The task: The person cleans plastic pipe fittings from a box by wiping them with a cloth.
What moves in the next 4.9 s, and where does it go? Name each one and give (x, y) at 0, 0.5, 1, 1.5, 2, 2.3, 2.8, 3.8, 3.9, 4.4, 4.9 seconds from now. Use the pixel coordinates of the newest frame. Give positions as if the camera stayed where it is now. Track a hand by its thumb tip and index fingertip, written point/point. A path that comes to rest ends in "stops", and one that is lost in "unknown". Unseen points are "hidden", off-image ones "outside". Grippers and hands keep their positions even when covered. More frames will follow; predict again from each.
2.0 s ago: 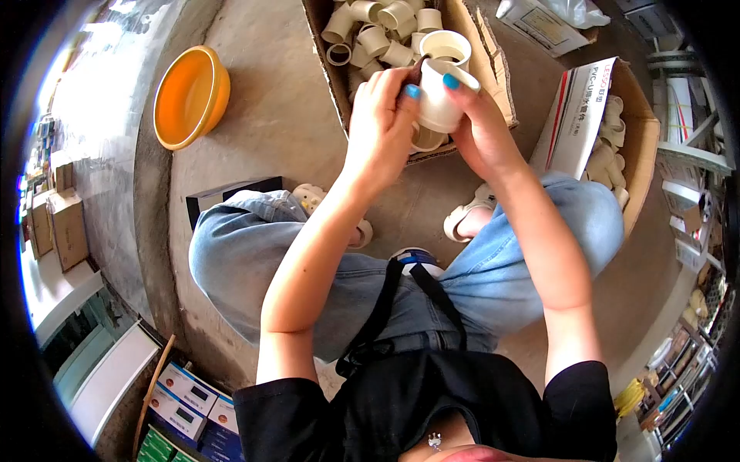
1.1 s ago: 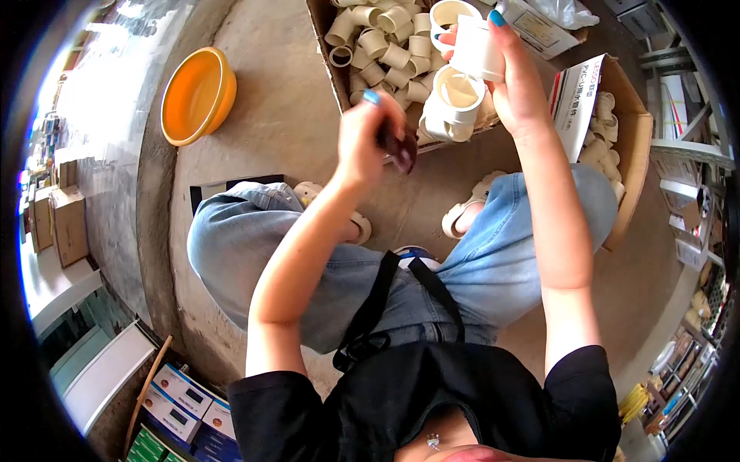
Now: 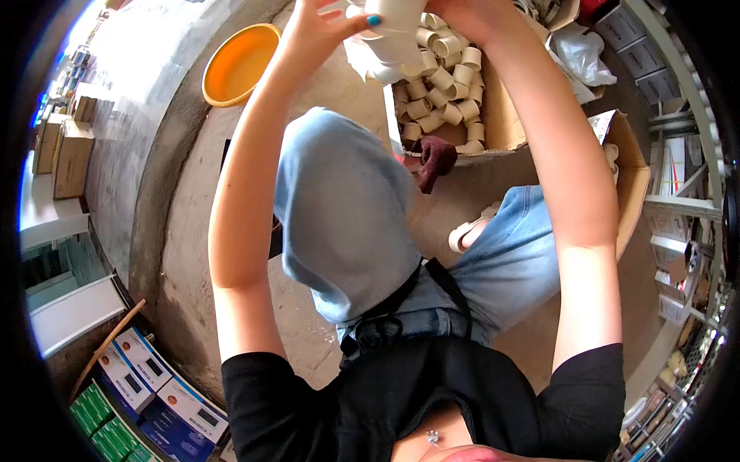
bunch of white plastic pipe fittings: (391, 32) (239, 97) (166, 197) (185, 216) (224, 204) (239, 204) hidden hidden hidden hidden hidden
left hand: (366, 19)/outside (204, 85)/(202, 44) (130, 198)/(137, 161) (160, 214)/(169, 186) (232, 208)/(211, 184) (242, 213)/(227, 190) (250, 203)/(241, 181) (397, 53)/outside (413, 53)/(442, 14) (421, 100)/(437, 80) (418, 86)/(417, 71)
right hand: outside outside/(181, 12) (114, 140)/(118, 157) (159, 196)/(174, 192) (204, 191)/(215, 195) (231, 191)/(239, 189) (250, 187)/(243, 180) (412, 64)/(395, 28) (435, 73)/(422, 36) (446, 125)/(455, 117) (436, 139)/(434, 121)

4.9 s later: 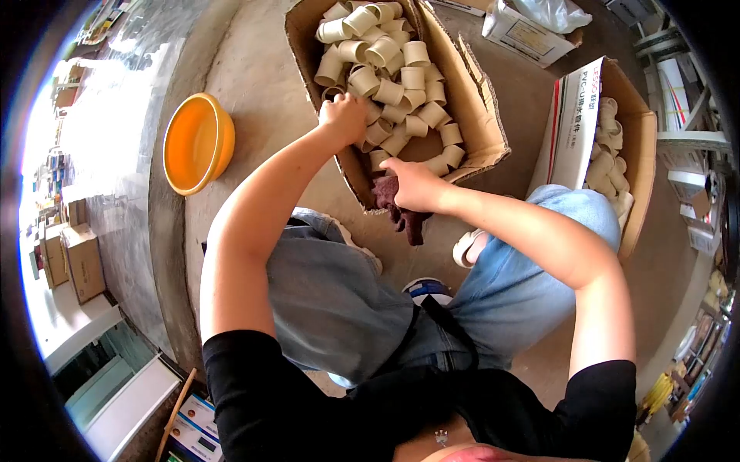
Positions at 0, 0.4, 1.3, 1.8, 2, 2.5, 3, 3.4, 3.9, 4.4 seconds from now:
dark maroon cloth: (400, 206) (425, 168) (457, 141) (456, 88) (436, 99) (392, 82) (387, 90) (423, 87) (443, 104) (412, 93)
bunch of white plastic pipe fittings: hidden hidden (373, 79) (375, 159) (378, 148) (379, 124) (395, 136) (421, 141) (421, 140) (404, 139)
left hand: (359, 122)/(353, 103) (372, 90)/(356, 64) (357, 76)/(336, 54) (362, 151)/(360, 98) (361, 156)/(364, 104) (373, 126)/(354, 86) (390, 134)/(375, 105) (419, 153)/(403, 106) (407, 144)/(412, 93) (415, 138)/(390, 102)
right hand: (393, 192)/(386, 166) (418, 146)/(411, 138) (440, 105)/(448, 103) (467, 70)/(457, 38) (451, 82)/(432, 45) (415, 110)/(408, 70) (404, 147)/(394, 74) (437, 63)/(418, 98) (441, 42)/(437, 85) (433, 92)/(420, 89)

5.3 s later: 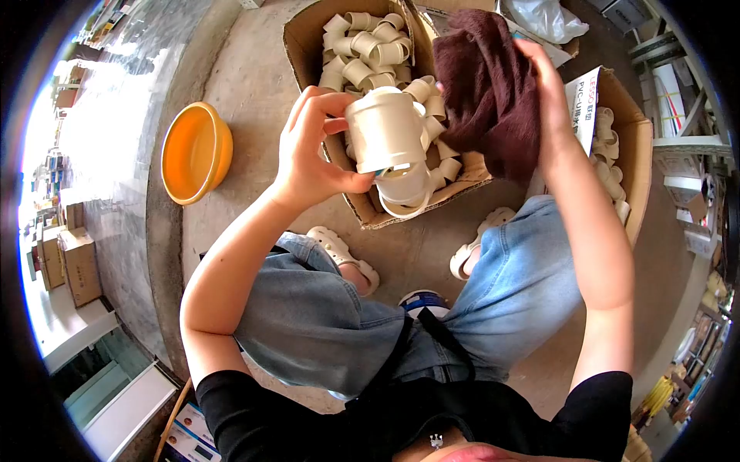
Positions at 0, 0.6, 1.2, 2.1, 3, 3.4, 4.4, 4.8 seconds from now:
dark maroon cloth: (488, 92) (410, 100) (437, 149) (446, 144) (451, 104) (448, 154) (409, 153) (414, 130)
bunch of white plastic pipe fittings: (390, 148) (396, 144) (422, 163) (422, 151) (422, 159) (417, 157) (389, 139) (390, 114)
left hand: (377, 164)/(355, 103) (409, 160)/(379, 104) (421, 172)/(396, 117) (431, 177)/(394, 113) (451, 184)/(401, 110) (418, 156)/(404, 96) (403, 149)/(363, 117) (402, 131)/(369, 87)
right hand: (515, 42)/(464, 46) (435, 89)/(402, 75) (408, 63)/(421, 101) (420, 60)/(421, 97) (463, 68)/(440, 94) (426, 65)/(428, 84) (421, 134)/(406, 72) (421, 102)/(409, 56)

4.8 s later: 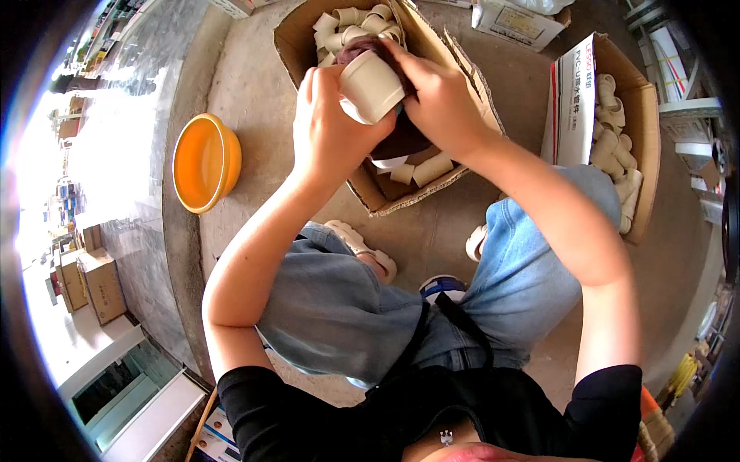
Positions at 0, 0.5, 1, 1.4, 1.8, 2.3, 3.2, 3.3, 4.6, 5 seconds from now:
dark maroon cloth: (399, 110) (370, 56) (402, 121) (390, 80) (373, 54) (409, 119) (425, 117) (417, 110) (424, 115) (415, 110)
bunch of white plastic pipe fittings: (373, 98) (379, 112) (377, 110) (376, 100) (402, 124) (383, 104) (407, 117) (402, 111) (393, 88) (394, 99)
left hand: (388, 112)/(349, 76) (395, 105)/(370, 86) (386, 121)/(354, 81) (383, 118)/(352, 79) (398, 116)/(382, 89) (389, 119)/(363, 80) (405, 116)/(387, 73) (401, 114)/(381, 69) (412, 99)/(369, 65) (404, 103)/(374, 77)
right hand: (402, 82)/(383, 40) (392, 90)/(360, 71) (395, 98)/(381, 58) (398, 81)/(382, 45) (393, 94)/(370, 75) (397, 93)/(387, 63) (409, 78)/(378, 62) (413, 75)/(377, 51) (414, 63)/(404, 44) (409, 65)/(387, 34)

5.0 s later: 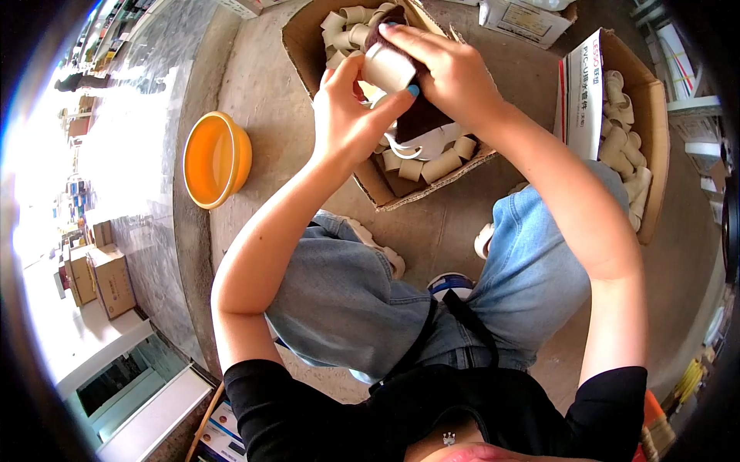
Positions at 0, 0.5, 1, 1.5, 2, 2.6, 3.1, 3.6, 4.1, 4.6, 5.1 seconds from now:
dark maroon cloth: (416, 102) (409, 119) (414, 87) (412, 106) (366, 79) (407, 80) (399, 89) (413, 101) (387, 84) (425, 111) (419, 88)
bunch of white plastic pipe fittings: (395, 92) (401, 148) (382, 98) (382, 96) (394, 133) (383, 92) (392, 104) (383, 90) (406, 118) (392, 102) (399, 107)
left hand: (405, 96)/(376, 71) (403, 110)/(384, 91) (403, 102)/(361, 82) (392, 112)/(362, 73) (397, 112)/(375, 69) (402, 109)/(363, 64) (409, 112)/(381, 77) (396, 109)/(362, 65) (382, 94)/(368, 65) (376, 98)/(342, 83) (380, 95)/(350, 82)
right hand: (409, 58)/(386, 29) (406, 106)/(403, 100) (405, 83)/(398, 47) (406, 85)/(393, 42) (394, 95)/(355, 78) (401, 67)/(386, 29) (398, 77)/(379, 51) (403, 75)/(390, 38) (402, 84)/(368, 67) (398, 80)/(386, 49) (411, 74)/(383, 44)

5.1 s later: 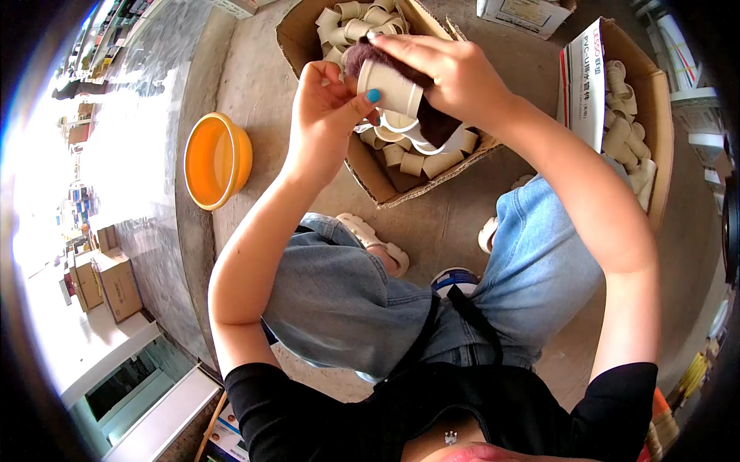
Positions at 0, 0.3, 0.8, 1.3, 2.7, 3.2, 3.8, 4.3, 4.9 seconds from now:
dark maroon cloth: (414, 83) (385, 104) (418, 112) (380, 84) (384, 77) (361, 63) (382, 60) (441, 119) (368, 75)
bunch of white plastic pipe fittings: (394, 104) (415, 143) (380, 100) (406, 119) (402, 134) (395, 110) (390, 111) (399, 128) (412, 129)
left hand: (373, 92)/(342, 80) (368, 101)/(355, 88) (365, 96)/(338, 81) (373, 96)/(380, 86) (368, 95)/(374, 94) (373, 125)/(373, 111) (371, 97)/(374, 98) (378, 141)/(367, 129) (369, 94)/(375, 95)
right hand: (406, 69)/(374, 38) (394, 100)/(358, 87) (392, 83)/(383, 56) (395, 83)/(363, 61) (392, 82)/(367, 53) (391, 76)/(377, 56) (401, 67)/(379, 45) (389, 88)/(369, 74) (396, 83)/(362, 63)

